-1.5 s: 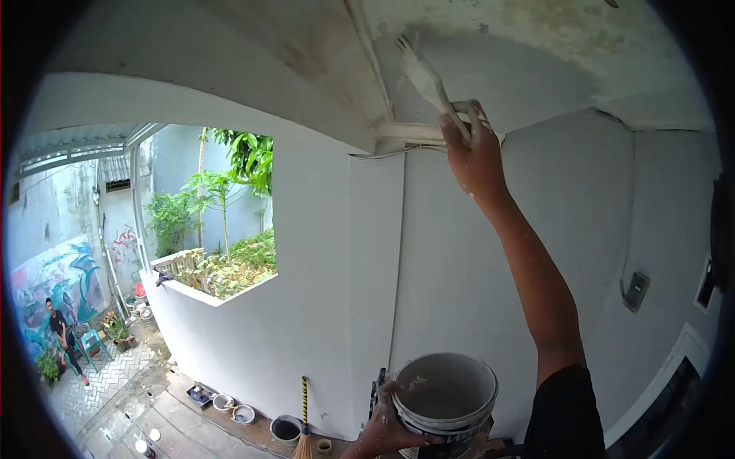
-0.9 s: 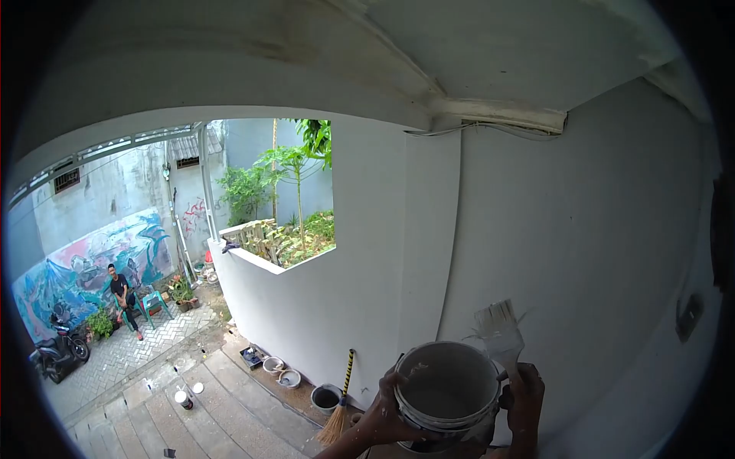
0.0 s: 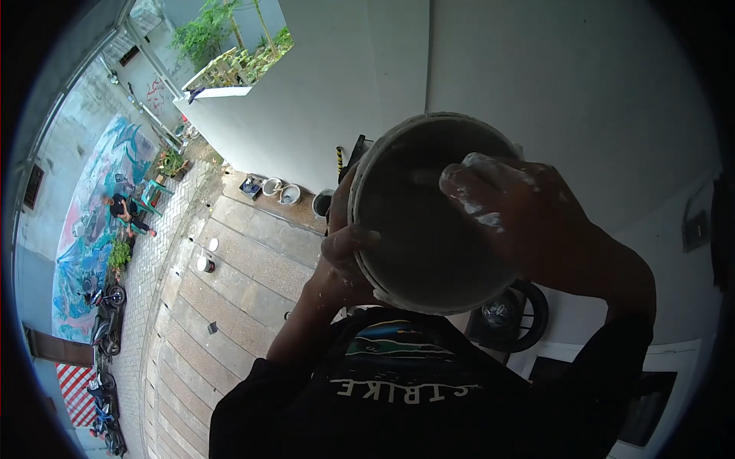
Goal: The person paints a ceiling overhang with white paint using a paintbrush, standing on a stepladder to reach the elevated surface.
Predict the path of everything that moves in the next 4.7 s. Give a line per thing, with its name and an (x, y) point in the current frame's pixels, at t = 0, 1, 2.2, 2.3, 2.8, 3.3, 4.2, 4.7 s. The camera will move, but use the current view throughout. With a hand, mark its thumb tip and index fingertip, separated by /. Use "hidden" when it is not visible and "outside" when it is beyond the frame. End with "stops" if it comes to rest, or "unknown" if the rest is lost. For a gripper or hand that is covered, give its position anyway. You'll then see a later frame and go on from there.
black and white paint bucket: (436, 213) (422, 191) outside hidden hidden hidden (161, 36) (265, 121)
paintbrush with orange-tipped handle: (442, 178) (480, 154) hidden hidden hidden hidden hidden hidden
left hand: (414, 281)/(373, 201) (421, 268)/(355, 182) unknown
right hand: (469, 216)/(451, 174) (526, 133)/(538, 132) unknown

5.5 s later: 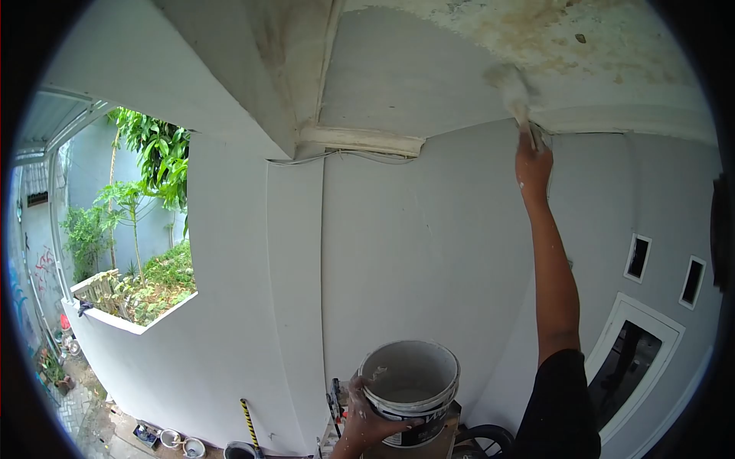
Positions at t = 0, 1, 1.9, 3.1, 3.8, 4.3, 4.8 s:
paintbrush with orange-tipped handle: (518, 103) (527, 146) (542, 137) (554, 133) (544, 122) (540, 130) (574, 132)
left hand: (419, 420)/(369, 377) (430, 420)/(386, 378) (429, 419)/(385, 378) (429, 422)/(392, 375) (427, 420)/(394, 373) (413, 416)/(377, 373) (410, 413)/(376, 371)
right hand: (523, 127)/(522, 127) (535, 172)/(537, 172) (543, 158)/(545, 163) (539, 140)/(535, 148) (528, 138)/(541, 140) (543, 145)/(550, 150) (560, 145)/(562, 150)

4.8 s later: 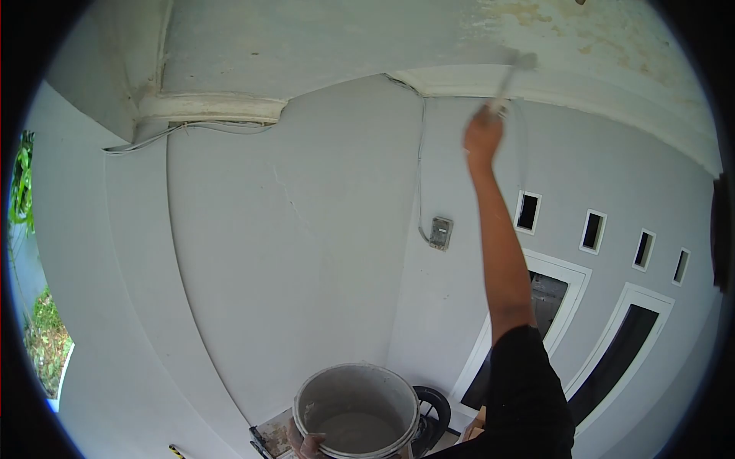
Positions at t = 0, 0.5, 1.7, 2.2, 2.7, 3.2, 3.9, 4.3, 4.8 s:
black and white paint bucket: (356, 413) (356, 413) (355, 414) (357, 411) (363, 419) (367, 418) (390, 397) (391, 397) (406, 353)
paintbrush with orange-tipped handle: (502, 91) (427, 95) (415, 117) (422, 348) (371, 353) (408, 344) (382, 390) (404, 376) (401, 324)
left hand: (371, 454)/(305, 423) (368, 451)/(304, 422) (376, 454)/(304, 425) (377, 451)/(295, 427) outside/(302, 437) outside/(327, 446) (414, 429)/(391, 424) (419, 425)/(389, 421) (434, 385)/(386, 368)
right hand: (483, 103)/(482, 109) (426, 115)/(435, 120) (415, 141)/(422, 148) (431, 370)/(429, 365) (392, 375)/(382, 370) (437, 328)/(431, 312) (394, 388)/(378, 375) (411, 369)/(408, 360) (435, 299)/(427, 299)

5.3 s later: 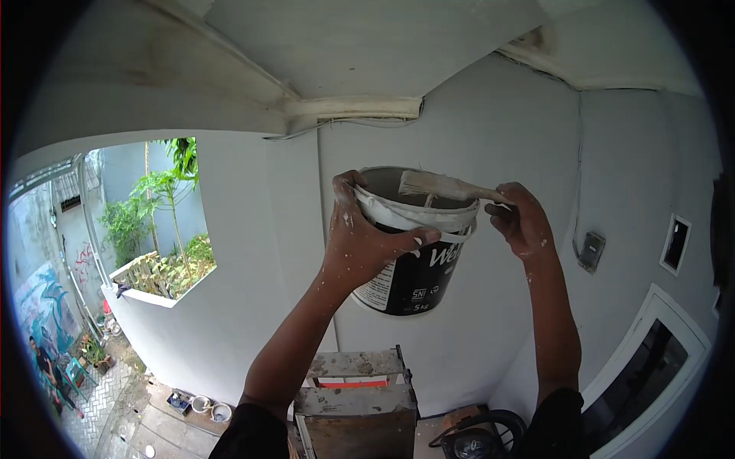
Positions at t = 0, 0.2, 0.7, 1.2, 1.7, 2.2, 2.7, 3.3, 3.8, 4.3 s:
black and white paint bucket: (410, 243) (403, 231) (419, 182) (462, 146) (450, 209) (442, 245) (419, 271) (399, 288) (408, 299) (361, 319)
paintbrush with orange-tipped handle: (457, 189) (451, 178) (476, 105) (537, 43) (565, 49) (554, 55) (544, 63) (510, 65) (509, 44) (454, 243)
left hand: (435, 234)/(366, 181) (429, 210)/(358, 161) (435, 121)/(367, 104) (487, 65)/(401, 74) (475, 136)/(380, 114) (454, 187)/(381, 149) (424, 242)/(358, 195) (401, 276)/(336, 214) (407, 292)/(347, 231) (376, 370)/(293, 307)
right hand: (509, 185)/(505, 188) (501, 171)/(498, 176) (513, 125)/(511, 137) (558, 69)/(550, 87) (582, 78)/(574, 92) (567, 84)/(563, 90) (553, 87)/(555, 95) (526, 93)/(524, 106) (531, 76)/(530, 87) (476, 264)/(474, 253)

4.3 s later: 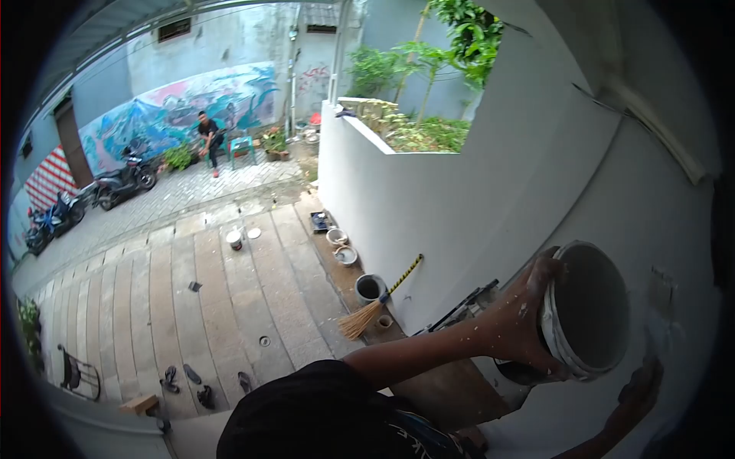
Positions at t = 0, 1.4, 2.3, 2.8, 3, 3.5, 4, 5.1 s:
black and white paint bucket: (568, 316) (536, 335) stops
paintbrush with orange-tipped handle: (658, 333) (588, 356) (591, 320) (595, 312) (595, 322) (594, 330) (585, 355) (590, 335)
left hand: (556, 372)/(562, 263) (541, 364)/(545, 298) (624, 37)/outside (622, 45)/(599, 8) (634, 65)/(610, 32) (641, 164)/(641, 146) (654, 152)/(652, 139) (537, 337)/(551, 265)
right hand: (652, 366)/(655, 355) (576, 388)/(569, 381) (587, 354)/(586, 342) (593, 351)/(585, 343) (587, 357)/(586, 344) (582, 366)/(593, 352) (569, 381)/(582, 372) (591, 371)/(588, 366)

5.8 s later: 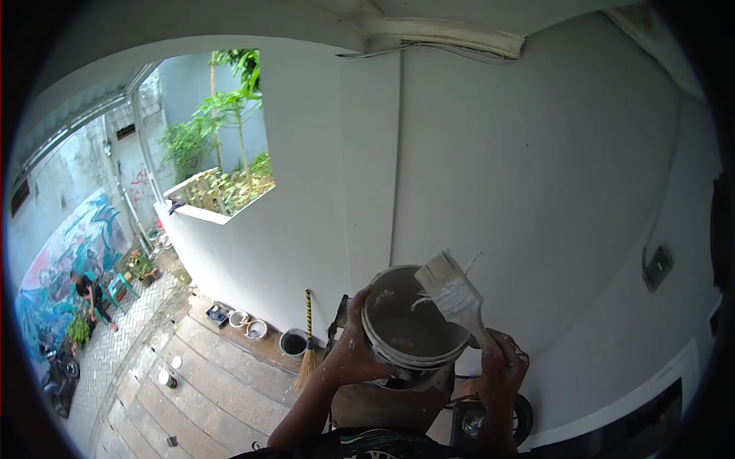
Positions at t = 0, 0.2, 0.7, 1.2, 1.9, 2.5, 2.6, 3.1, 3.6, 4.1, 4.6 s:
black and white paint bucket: (413, 325) (415, 325) (403, 323) (402, 323) (411, 319) (422, 330) (420, 334) (416, 341) (417, 347) stops
paintbrush with orange-tipped handle: (463, 305) (462, 305) (449, 300) (450, 301) (455, 298) (443, 326) (423, 333) (403, 332) (403, 335) (402, 344) (414, 340)
left hand: (412, 376)/(370, 283) (405, 374)/(361, 288) (401, 372)/(348, 295) (401, 376)/(347, 296) (410, 371)/(355, 291) (426, 389)/(377, 325) (429, 396)/(383, 335) (420, 393)/(370, 346) (413, 391)/(364, 352) (410, 390)/(368, 357) (413, 394)/(376, 361)
right hand: (487, 344)/(483, 334) (488, 341)/(479, 329) (479, 334)/(474, 323) (480, 331)/(475, 322) (497, 323)/(490, 314) (474, 336)/(471, 312) (454, 345)/(450, 322) (438, 337)/(422, 316) (437, 346)/(419, 326) (432, 358)/(412, 339) (455, 361)/(450, 351)

